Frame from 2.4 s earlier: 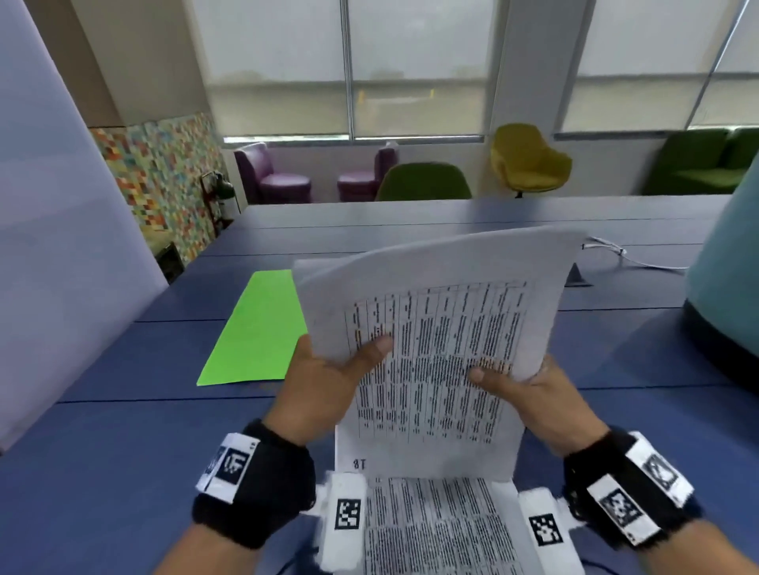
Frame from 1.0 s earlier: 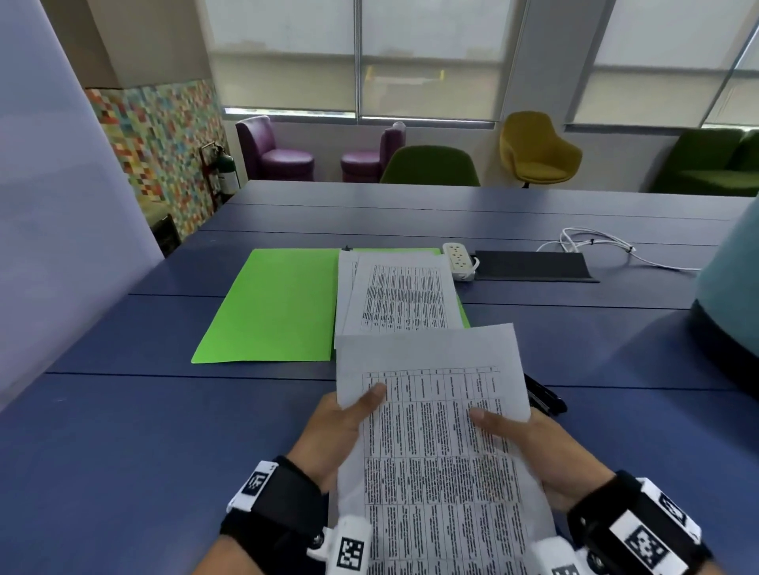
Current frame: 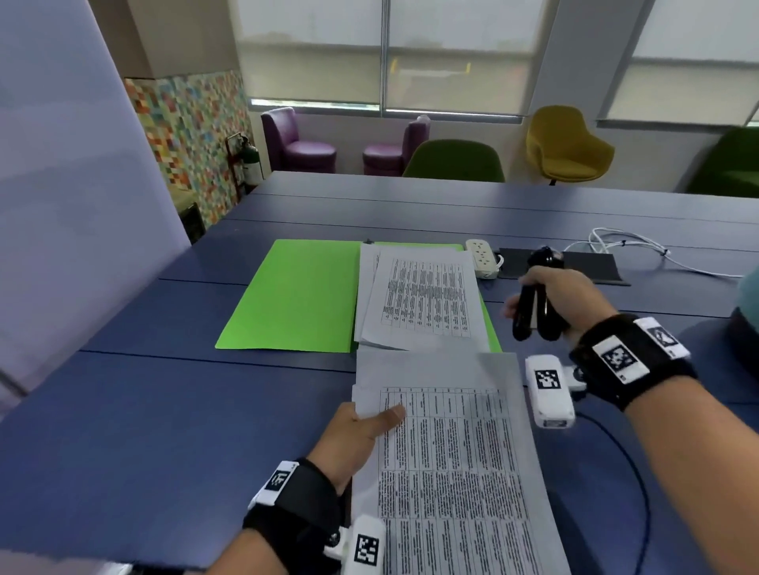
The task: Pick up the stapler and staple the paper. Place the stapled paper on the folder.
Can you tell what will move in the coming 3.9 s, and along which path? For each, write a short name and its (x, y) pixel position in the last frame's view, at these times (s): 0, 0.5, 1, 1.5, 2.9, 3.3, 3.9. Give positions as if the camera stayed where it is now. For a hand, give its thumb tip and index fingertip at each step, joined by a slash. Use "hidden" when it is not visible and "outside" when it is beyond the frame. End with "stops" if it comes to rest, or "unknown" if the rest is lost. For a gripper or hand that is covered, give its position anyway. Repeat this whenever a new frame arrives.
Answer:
black stapler: (540, 294) (392, 329) (412, 326) (380, 335) hidden (588, 390) (588, 390)
set of printed sheets: (451, 468) (454, 473) (452, 469) (452, 489) (453, 423) (484, 286) (434, 252)
left hand: (407, 405)/(407, 404) (410, 410)/(406, 434) (384, 385)/(380, 395) (398, 395)/(408, 425) (394, 350)/(402, 346) (427, 248)/(437, 233) (375, 280)/(375, 294)
right hand: (522, 285)/(521, 289) (368, 323)/(387, 332) (388, 313)/(398, 322) (357, 327)/(371, 334) (554, 304)/(514, 332) (537, 318)/(536, 290) (488, 289)/(482, 294)

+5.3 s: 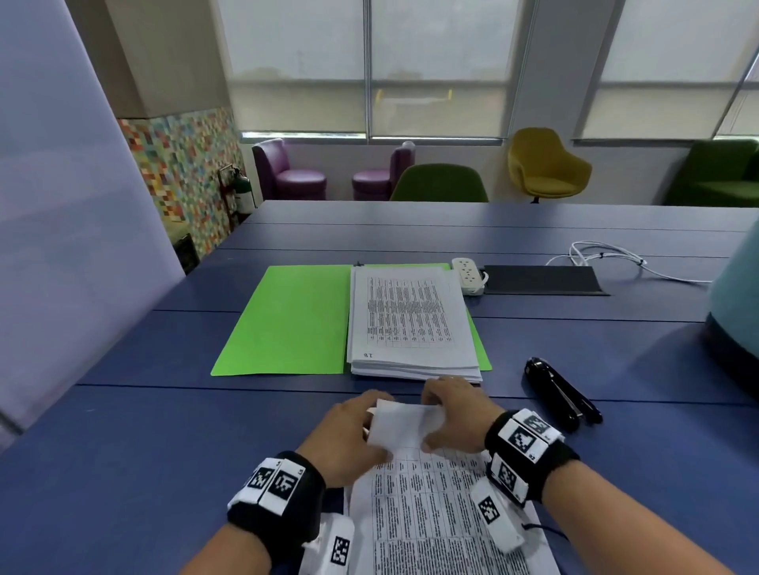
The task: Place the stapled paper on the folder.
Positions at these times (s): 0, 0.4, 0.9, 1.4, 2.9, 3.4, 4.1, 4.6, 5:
set of printed sheets: (436, 504) (433, 505) (429, 479) (427, 492) (435, 490) (433, 491) (498, 288) (423, 452) (422, 465)
left hand: (388, 458)/(397, 424) (395, 456)/(387, 465) (370, 389)/(368, 424) (379, 436)/(367, 420) (378, 453)/(357, 457) (382, 452)/(364, 451) (384, 258)/(386, 256) (363, 414)/(363, 413) (363, 427)/(362, 432)
right hand: (420, 444)/(424, 407) (426, 423)/(433, 421) (457, 446)/(451, 433) (458, 458)/(453, 438) (468, 431)/(486, 415) (476, 435)/(473, 438) (511, 255)/(520, 265) (507, 384)/(510, 409) (480, 441)/(503, 442)

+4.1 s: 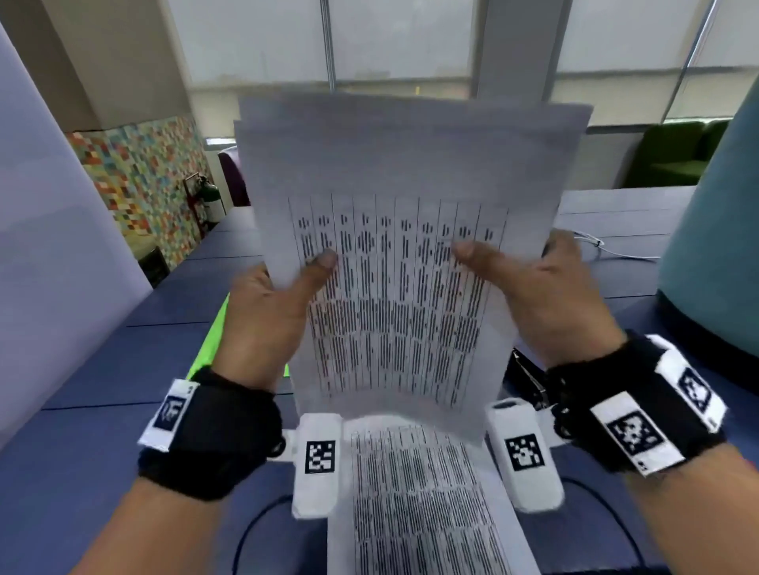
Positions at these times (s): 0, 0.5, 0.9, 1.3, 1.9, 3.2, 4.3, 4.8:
set of printed sheets: (397, 273) (384, 437) (388, 451) (379, 443) (383, 444) (391, 365) (415, 330) (407, 339)
left hand: (334, 256)/(337, 253) (336, 410)/(337, 409) (338, 423)/(336, 428) (334, 423)/(335, 429) (333, 422)/(334, 424) (352, 368)/(346, 344) (368, 279)/(368, 269) (353, 239)/(351, 243)
right hand: (448, 244)/(458, 253) (472, 368)/(476, 391) (452, 425)/(472, 424) (453, 430)/(450, 434) (466, 430)/(467, 437) (462, 303)/(443, 297) (458, 279)/(459, 262) (452, 307)/(444, 288)

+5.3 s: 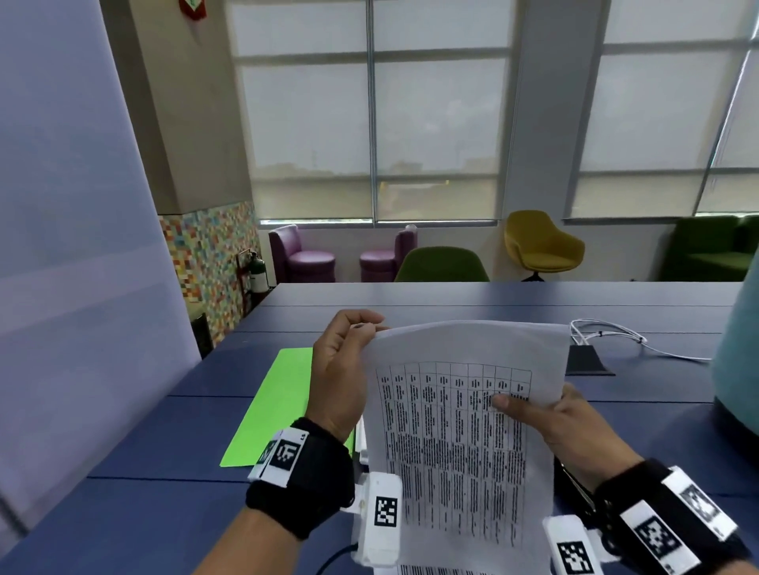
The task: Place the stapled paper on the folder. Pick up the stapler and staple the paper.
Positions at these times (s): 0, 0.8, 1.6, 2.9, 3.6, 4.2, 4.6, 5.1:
black stapler: (569, 492) (569, 492) (566, 482) (428, 405) (407, 411) (394, 413) (397, 411) (490, 377)
set of printed sheets: (460, 448) (511, 440) (471, 513) (365, 514) (370, 501) (328, 506) (358, 514) (413, 518)
left hand: (368, 328)/(382, 326) (430, 404)/(432, 402) (413, 498)/(417, 509) (419, 494)/(418, 533) (409, 490)/(401, 512) (410, 501)/(404, 526) (413, 509)/(399, 534) (405, 491)/(396, 517)
right hand: (493, 398)/(486, 388) (512, 425)/(504, 407) (537, 459)/(570, 452) (408, 391)/(422, 406) (383, 393)/(396, 405) (376, 395)/(386, 407) (379, 399)/(390, 411) (469, 379)/(480, 382)

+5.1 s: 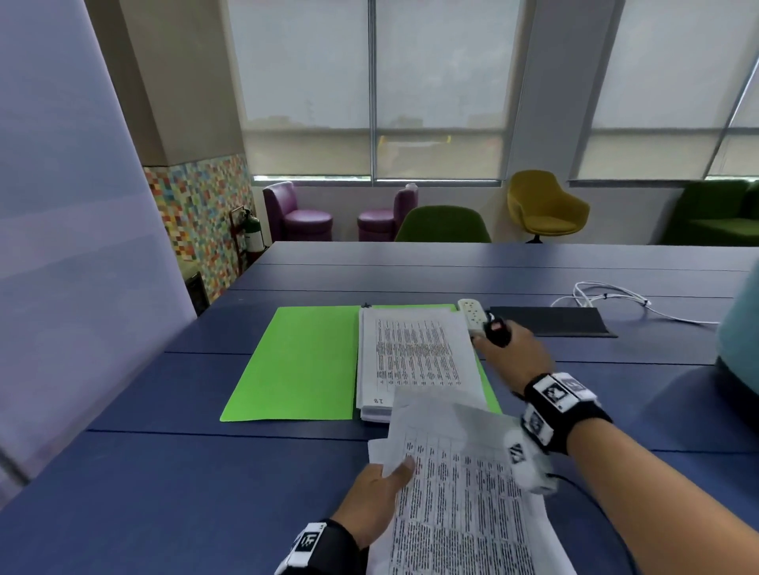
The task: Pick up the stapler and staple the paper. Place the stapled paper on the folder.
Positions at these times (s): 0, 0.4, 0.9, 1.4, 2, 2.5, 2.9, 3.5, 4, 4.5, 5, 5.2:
black stapler: (499, 336) (557, 430) hidden hidden (587, 445) (587, 445) (587, 445) (587, 445) (587, 445) (587, 445) (587, 445) (569, 444)
set of printed sheets: (460, 498) (467, 488) (457, 386) (421, 332) (412, 359) stops
set of printed sheets: hidden hidden (469, 518) (469, 518) (474, 539) (477, 534) (487, 545) (480, 517) (468, 403) (458, 378) (467, 468) (469, 536)
left hand: (408, 446)/(398, 471) (423, 452)/(413, 470) (416, 369)/(411, 364) (372, 365)/(362, 362) (413, 477)/(369, 431) (420, 485)/(385, 445) (416, 493)/(385, 450) (404, 445)/(392, 441) (402, 413)/(401, 398) (401, 420)/(403, 418) (390, 388)/(390, 395) (405, 462)/(410, 463)
right hand: (475, 339)/(485, 341) (535, 396)/(543, 401) (514, 375)/(501, 377) (469, 359)/(468, 364) (464, 448)/(485, 446) (486, 443)/(504, 443) (476, 460)/(501, 462) (488, 431)/(480, 432) (467, 407)/(476, 393) (467, 411)/(466, 410) (482, 483)/(493, 491) (545, 416)/(560, 413)

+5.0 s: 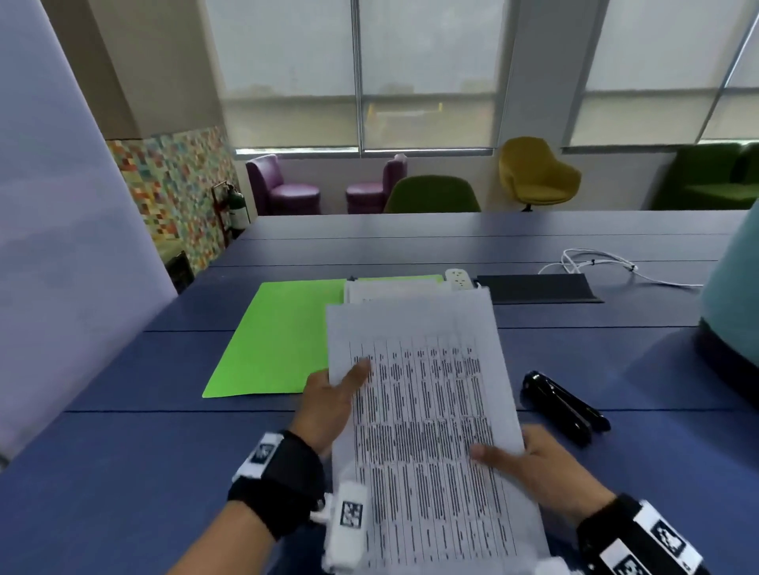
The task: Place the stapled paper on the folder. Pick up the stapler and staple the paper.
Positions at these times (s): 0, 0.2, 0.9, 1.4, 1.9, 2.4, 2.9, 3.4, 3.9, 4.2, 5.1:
black stapler: (563, 407) (550, 406) (426, 338) (399, 350) (377, 366) (380, 363) (378, 366) (375, 364) (413, 346) (510, 369) (541, 399)
set of printed sheets: (425, 433) (435, 499) (453, 500) (453, 501) (452, 510) (455, 508) (455, 510) (454, 510) (448, 500) (450, 486) (427, 356)
left hand: (369, 358)/(370, 365) (387, 430)/(393, 431) (403, 441)/(405, 467) (397, 430)/(406, 467) (398, 432)/(378, 472) (401, 436)/(405, 467) (399, 436)/(404, 470) (399, 434)/(402, 471) (399, 435)/(374, 473) (398, 432)/(403, 470) (380, 430)/(384, 425)
right hand: (462, 447)/(475, 454) (527, 380)/(543, 378) (411, 328)/(417, 327) (382, 345)/(390, 347) (357, 360)/(368, 365) (357, 355)/(365, 359) (357, 358)/(366, 362) (355, 357)/(366, 360) (395, 337)/(399, 335) (491, 379)/(506, 367) (466, 420)/(457, 409)

